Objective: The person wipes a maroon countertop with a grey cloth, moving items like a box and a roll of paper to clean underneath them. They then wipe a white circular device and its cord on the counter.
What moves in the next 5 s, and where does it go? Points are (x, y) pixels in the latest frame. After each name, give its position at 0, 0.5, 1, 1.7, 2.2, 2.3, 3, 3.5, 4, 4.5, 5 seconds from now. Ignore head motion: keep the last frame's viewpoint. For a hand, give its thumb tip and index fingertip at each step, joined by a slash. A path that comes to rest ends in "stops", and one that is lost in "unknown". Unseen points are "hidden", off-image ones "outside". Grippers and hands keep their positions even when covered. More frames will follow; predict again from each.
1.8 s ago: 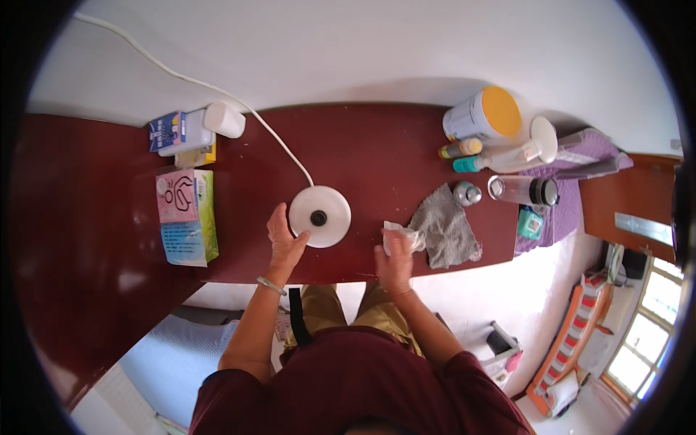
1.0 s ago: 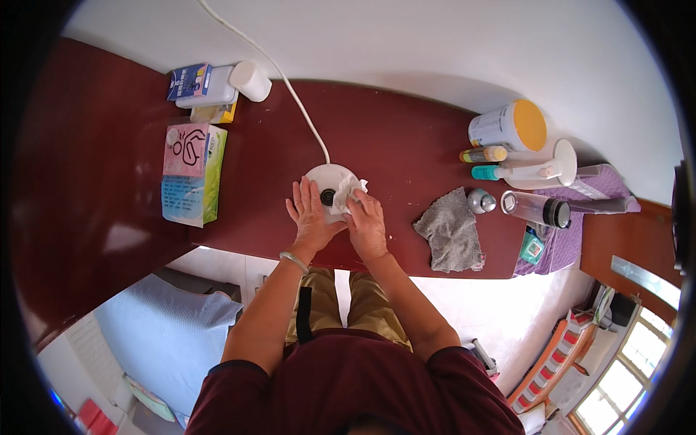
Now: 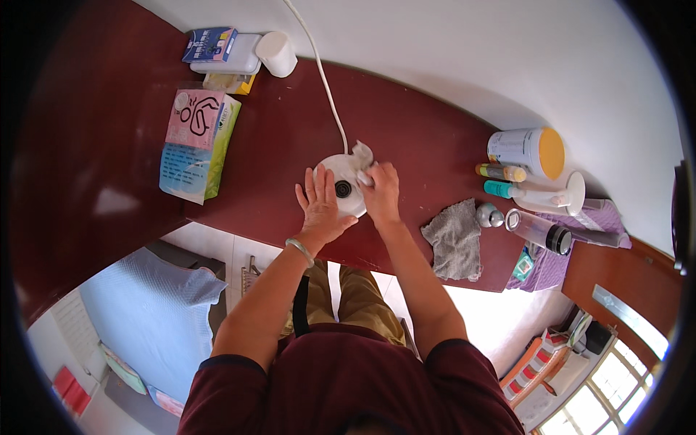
white wet wipe: (361, 160) (369, 174) (353, 164) (348, 154) (366, 164) (358, 140) (371, 170) (308, 214) (356, 209) (348, 145) (350, 151)
left hand: (352, 220)/(326, 170) (351, 219)/(325, 169) (350, 214)/(316, 163) (353, 216)/(318, 165) (352, 219)/(321, 167) (350, 217)/(321, 164) (346, 219)/(322, 164) (309, 199)/(321, 166) (331, 212)/(323, 168) stops
right hand: (361, 180)/(366, 175) (365, 190)/(373, 183) (353, 180)/(357, 174) (352, 173)/(353, 167) (362, 180)/(364, 175) (359, 159)/(361, 153) (364, 187)/(368, 181) (315, 222)/(312, 219) (364, 216)/(361, 209) (356, 166)/(355, 160) (356, 171)/(354, 166)

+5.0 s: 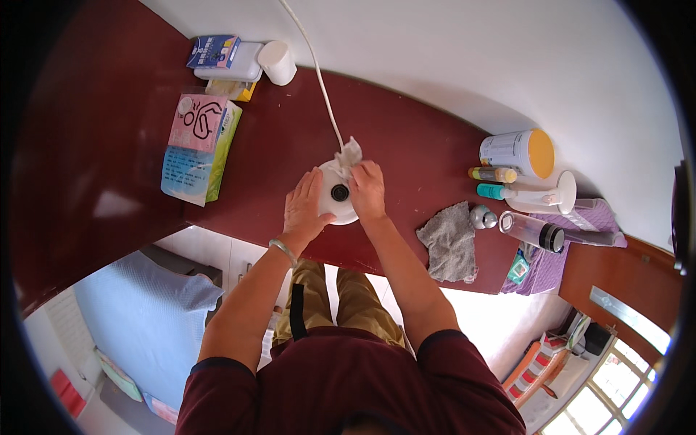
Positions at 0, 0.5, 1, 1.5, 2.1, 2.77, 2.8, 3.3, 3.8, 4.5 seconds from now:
white wet wipe: (348, 157) (357, 209) (332, 145) (318, 159) (323, 141) (314, 174) (312, 172) (314, 160) (335, 151) (335, 138)
left hand: (330, 216)/(319, 169) (331, 216)/(318, 168) (331, 216)/(318, 168) (335, 213)/(293, 173) (338, 214)/(284, 183) (297, 206)/(282, 181) (297, 202)/(286, 180) (317, 186)/(315, 161) (328, 170)/(335, 156) (339, 159)/(344, 147)
right hand: (354, 175)/(352, 171) (357, 219)/(357, 213) (343, 162)/(344, 158) (328, 174)/(325, 171) (334, 157)/(334, 156) (321, 190)/(326, 181) (322, 192)/(327, 181) (358, 190)/(368, 167) stops

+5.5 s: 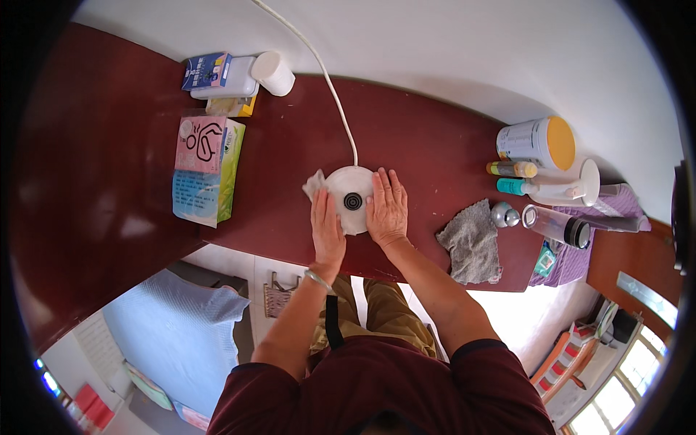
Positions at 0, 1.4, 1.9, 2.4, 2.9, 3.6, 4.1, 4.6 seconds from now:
white wet wipe: (315, 185) (352, 159) (331, 171) (351, 179) (363, 189) (383, 208) (355, 159) (346, 159)
left hand: (335, 216)/(331, 193) (359, 163)/(351, 159) (334, 193)/(340, 180) (349, 183)/(353, 180) (359, 179)/(360, 159) (365, 232)/(331, 185) unknown
right hand: (370, 197)/(378, 173) (370, 197)/(377, 173) (367, 197)/(374, 175) (367, 198)/(375, 174) (370, 187)/(364, 162) (382, 224)/(377, 206) (363, 175)/(356, 171) (354, 170)/(347, 166)

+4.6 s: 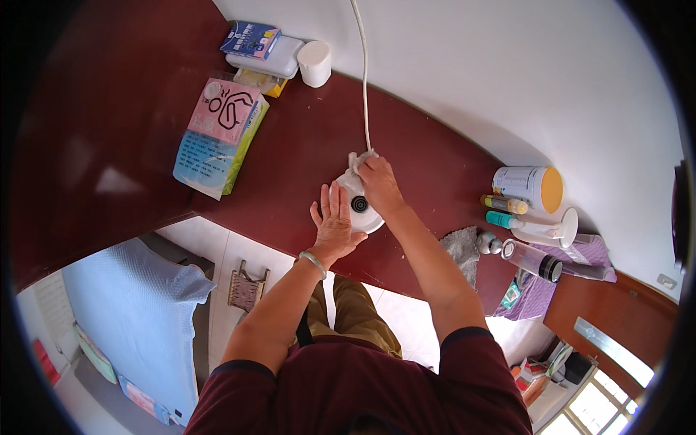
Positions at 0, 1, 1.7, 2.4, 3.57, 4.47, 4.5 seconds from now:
white wet wipe: (358, 163) (380, 190) (331, 216) (356, 233) (387, 184) (326, 179) (327, 181)
left hand: (363, 236)/(340, 188) (347, 230)/(336, 184) (333, 198)/(330, 181) (335, 200)/(331, 182) (355, 233)/(328, 196) (365, 229)/(308, 201) (365, 229)/(308, 200)
right hand: (363, 175)/(357, 170) (378, 206)/(378, 204) (343, 228)/(338, 219) (369, 240)/(365, 233) (383, 196)/(382, 186) (338, 199)/(332, 196) (339, 196)/(332, 193)

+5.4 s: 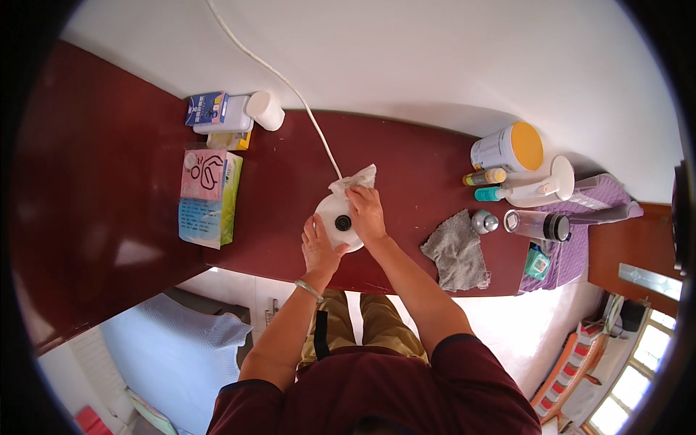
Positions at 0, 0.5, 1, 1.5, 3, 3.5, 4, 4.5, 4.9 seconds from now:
white wet wipe: (355, 182) (353, 168) (349, 148) (334, 160) (256, 95) (235, 68) outside outside outside
white power cord: (294, 89) (294, 89) (273, 76) (268, 70) (218, 71) (231, 37) (229, 32) (212, 44) (216, 60)
left hand: (345, 246)/(317, 214) (344, 245)/(316, 212) (343, 193)/(335, 184) (351, 193)/(344, 191) (302, 119)/(297, 103) (324, 169)/(319, 173) (325, 161)/(319, 160) outside outside
right hand: (352, 202)/(348, 191) (349, 176)/(350, 172) (342, 158)/(342, 154) (331, 166)/(338, 167) (260, 104)/(272, 104) (235, 61)/(238, 74) outside outside outside

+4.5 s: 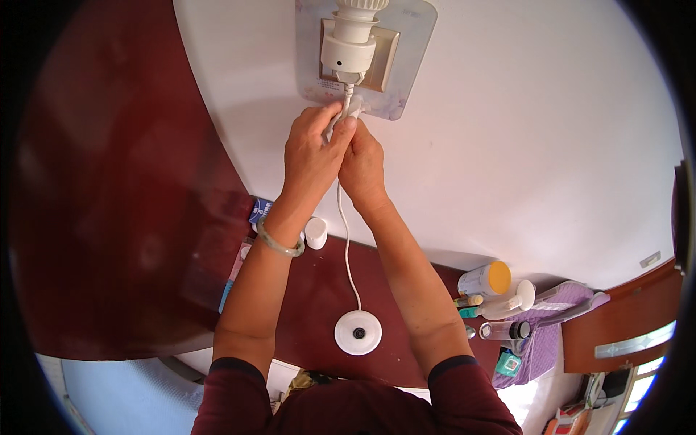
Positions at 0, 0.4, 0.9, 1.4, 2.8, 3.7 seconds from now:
white wet wipe: (352, 110) (350, 137) (337, 223) (332, 210) (334, 282) (394, 307)
white power cord: (339, 201) (339, 215) (341, 212) (330, 203) (333, 218) (340, 204)
left hand: (344, 116)/(339, 111) (346, 105)/(342, 113) (345, 102)/(341, 106) (347, 104)/(340, 108) (331, 97)/(330, 103) (342, 265)/(330, 244)
right hand: (337, 128)/(339, 136) (337, 151)/(339, 157) (338, 228)/(340, 228) (333, 219)/(337, 221) (334, 282)/(332, 279) (414, 308)/(395, 295)

